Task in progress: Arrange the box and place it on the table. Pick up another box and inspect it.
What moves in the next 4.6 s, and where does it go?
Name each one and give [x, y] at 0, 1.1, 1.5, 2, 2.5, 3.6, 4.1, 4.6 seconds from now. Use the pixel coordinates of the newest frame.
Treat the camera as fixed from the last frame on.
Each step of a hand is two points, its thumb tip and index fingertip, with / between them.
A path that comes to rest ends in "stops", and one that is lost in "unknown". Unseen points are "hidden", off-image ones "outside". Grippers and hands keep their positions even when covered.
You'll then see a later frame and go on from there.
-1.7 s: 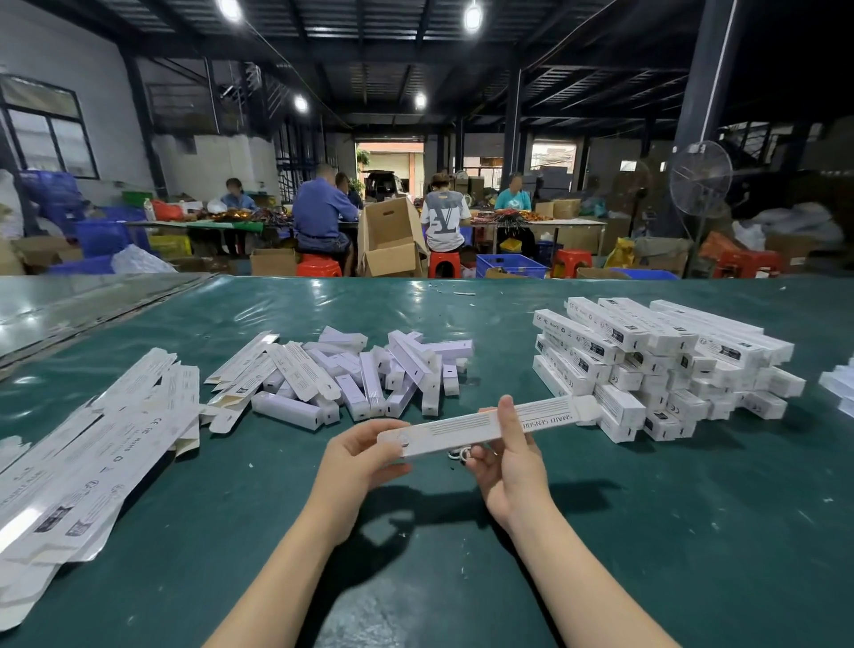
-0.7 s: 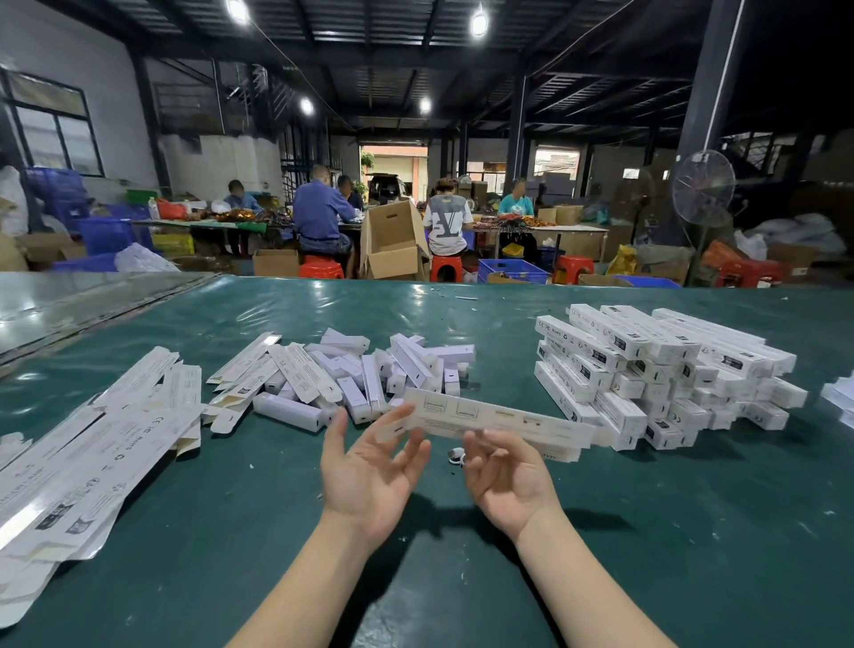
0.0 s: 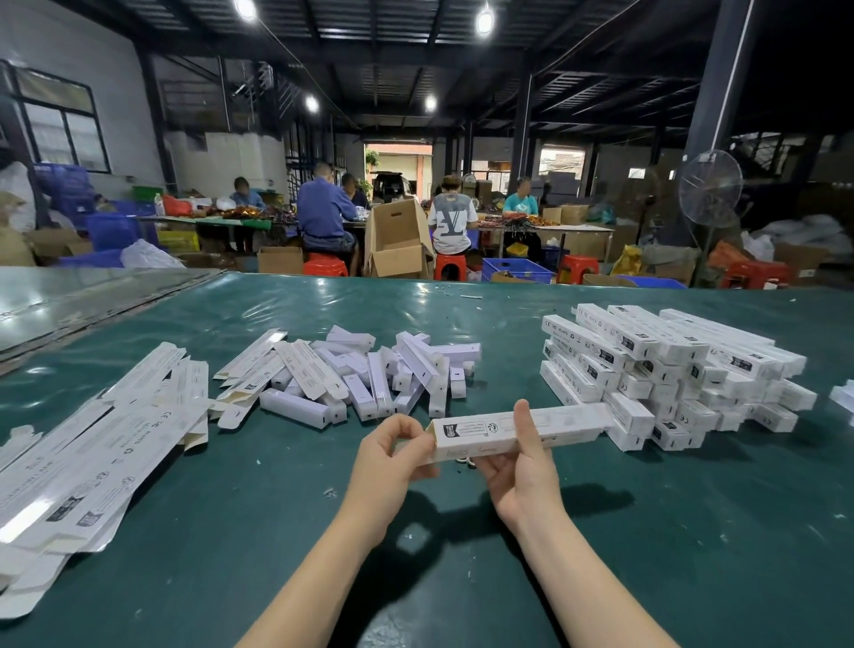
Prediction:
long white printed carton: [520, 430] [511, 428] [516, 427] [534, 378] [436, 440] [425, 454] [434, 450] [434, 449]
left hand: [436, 437]/[424, 448] [411, 422]/[409, 417] [416, 417]/[421, 416] [501, 490]/[514, 478] [308, 408]/[315, 396] [263, 402]/[275, 410] [286, 395]/[269, 405] [361, 406]/[364, 415]
right hand: [504, 400]/[500, 412] [504, 414]/[475, 413] [501, 406]/[480, 411] [481, 391]/[486, 406] [422, 443]/[459, 445] [418, 456]/[467, 471] [424, 452]/[461, 470] [423, 452]/[454, 464]

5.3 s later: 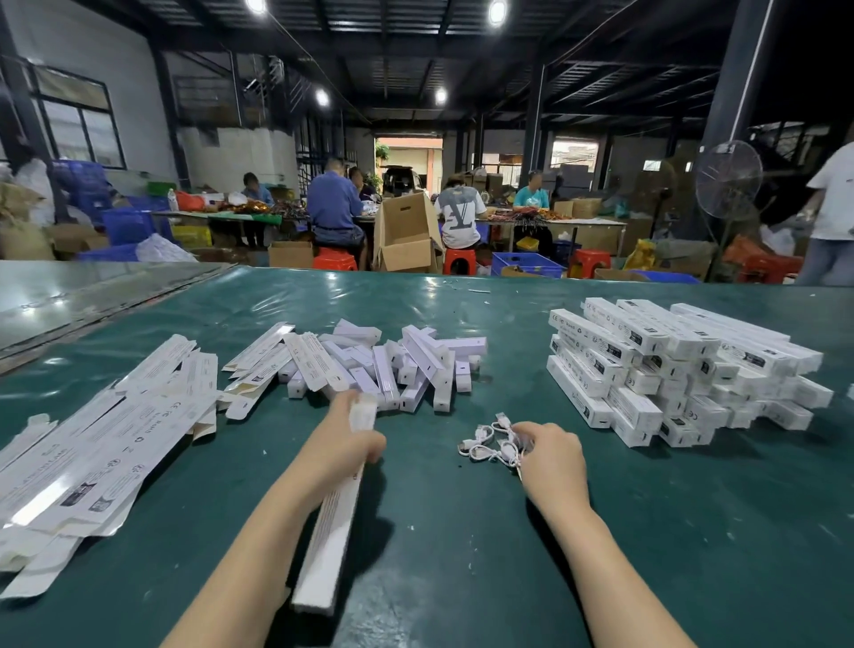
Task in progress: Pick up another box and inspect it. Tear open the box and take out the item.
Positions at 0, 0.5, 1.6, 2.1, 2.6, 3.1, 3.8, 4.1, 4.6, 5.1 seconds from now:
long white printed carton: [336, 508] [333, 508] [339, 499] [336, 490] [341, 487] [335, 488] [340, 483] stops
coiled white USB cable: [518, 448] [520, 449] [433, 456] hidden hidden hidden hidden hidden hidden hidden
left hand: [377, 449]/[366, 394] [400, 493]/[425, 448] [424, 484]/[435, 445] [432, 461]/[420, 423] [439, 462]/[438, 436] [430, 461]/[433, 450] [433, 452]/[424, 407] [428, 450]/[425, 406] [436, 449]/[427, 400] [443, 434]/[426, 389]
right hand: [538, 450]/[511, 427] [507, 445]/[511, 443] [427, 477]/[429, 461] [431, 466]/[410, 451] [441, 455]/[432, 439] [440, 430]/[425, 427] [434, 433]/[435, 444] [435, 430]/[438, 444] [437, 437]/[438, 446] [425, 433]/[427, 435]

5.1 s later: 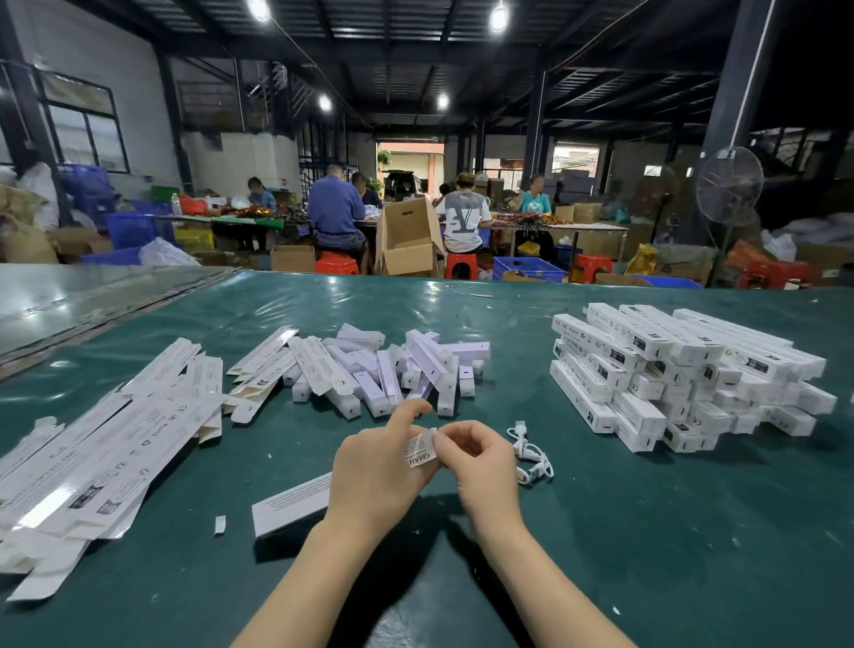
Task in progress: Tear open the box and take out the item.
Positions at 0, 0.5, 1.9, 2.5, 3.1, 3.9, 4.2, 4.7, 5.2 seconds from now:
long white printed carton: [347, 486] [333, 479] [634, 298] [678, 315] stops
long white printed carton: [123, 458] [123, 458] [123, 458] [123, 458] [451, 434] [527, 436] [517, 431] [511, 435] [503, 436]
left hand: [448, 440]/[430, 395] [409, 432]/[401, 384] [378, 448]/[377, 433] [219, 421]/[202, 403] [440, 482]/[441, 440] [434, 455]/[431, 429] [415, 452]/[433, 445] [413, 455]/[417, 456] [402, 440]/[415, 434]
right hand: [430, 438]/[432, 440] [407, 447]/[402, 415] [650, 325]/[669, 313] [502, 447]/[486, 439] [413, 438]/[412, 433] [514, 405]/[510, 414] [499, 404]/[470, 417] [477, 422]/[464, 425] [470, 426]/[458, 424]

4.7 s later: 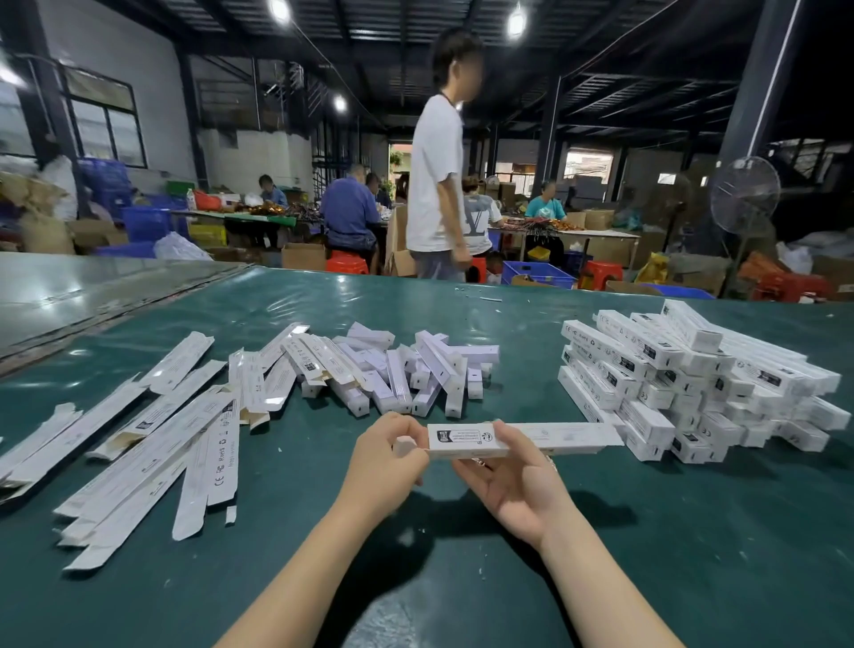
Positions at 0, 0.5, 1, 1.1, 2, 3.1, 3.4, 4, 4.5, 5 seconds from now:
long white printed carton: [520, 438] [514, 439] [523, 439] [522, 440] [526, 440] [523, 440] [522, 440] [546, 421] [483, 428] [467, 443]
left hand: [421, 455]/[425, 456] [410, 439]/[424, 434] [424, 418]/[423, 420] [422, 417]/[419, 417] [421, 406]/[425, 407] [414, 404]/[419, 409] [413, 403]/[416, 408] [423, 419]/[435, 412] [350, 395]/[343, 397] [282, 379]/[281, 381]
right hand: [486, 425]/[472, 428] [479, 428]/[466, 426] [477, 429]/[474, 418] [477, 429]/[471, 420] [482, 425]/[478, 415] [480, 425]/[479, 416] [480, 425]/[479, 418] [490, 422]/[501, 425] [450, 427]/[482, 426] [436, 442]/[478, 456]

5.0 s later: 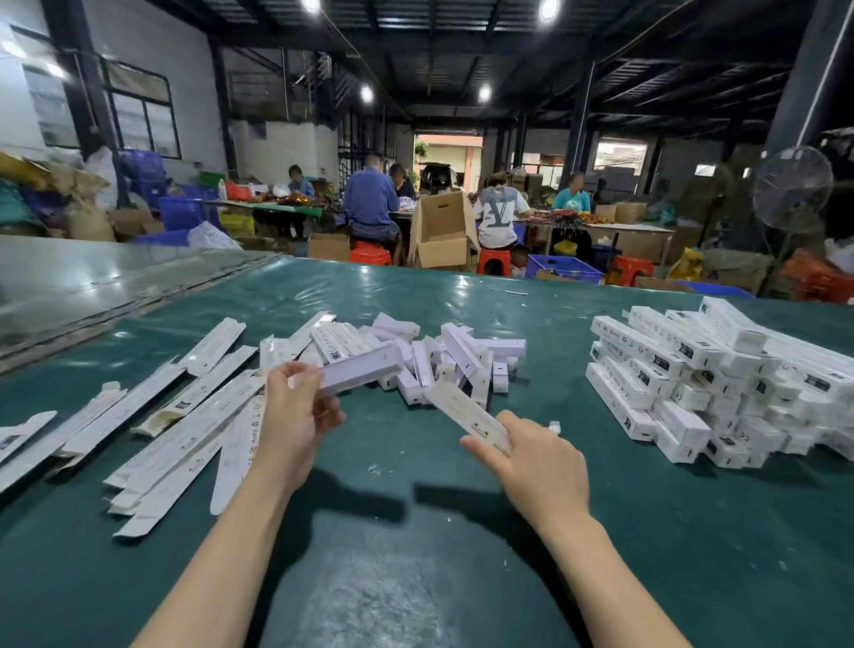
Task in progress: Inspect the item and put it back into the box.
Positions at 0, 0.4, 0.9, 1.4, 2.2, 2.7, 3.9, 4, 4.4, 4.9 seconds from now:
long white printed carton: [494, 436] [492, 441] [498, 452] [471, 444] [379, 487] [420, 497] [395, 522] [393, 523] [415, 503] [415, 501]
lavender rectangular device: [350, 371] [370, 385] [377, 410] hidden hidden hidden hidden hidden hidden hidden
coiled white USB cable: hidden hidden hidden [571, 466] [565, 465] [519, 405] hidden hidden hidden hidden
left hand: [313, 365]/[312, 368] [342, 367]/[335, 366] [357, 388]/[358, 389] [419, 388]/[417, 387] [415, 411]/[395, 405] [458, 478]/[461, 438] [471, 489]/[471, 444] [474, 492]/[473, 448] [480, 482]/[483, 447] [480, 480]/[483, 448]
right hand: [462, 433]/[504, 449] [455, 452]/[495, 437] [454, 462]/[488, 434] [434, 438]/[461, 422] [570, 470]/[553, 458] [502, 414]/[532, 395] [489, 478]/[490, 458] [489, 480]/[490, 465] [492, 469]/[483, 462] [473, 460]/[488, 452]

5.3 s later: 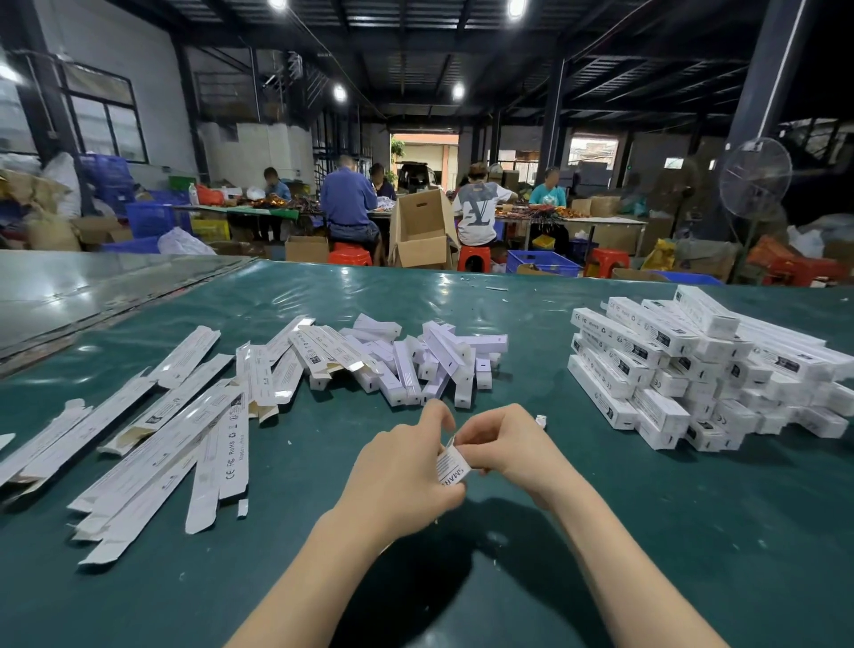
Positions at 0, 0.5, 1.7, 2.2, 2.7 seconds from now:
long white printed carton: [404, 502] [385, 486] [375, 487] [428, 473] [697, 294]
left hand: [458, 479]/[451, 432] [438, 442]/[434, 428] [430, 443]/[412, 403] [451, 424]/[423, 358] [455, 459]/[451, 414]
right hand: [446, 460]/[444, 462] [435, 445]/[437, 423] [426, 434]/[402, 426] [476, 416]/[463, 405] [704, 303]/[718, 304]

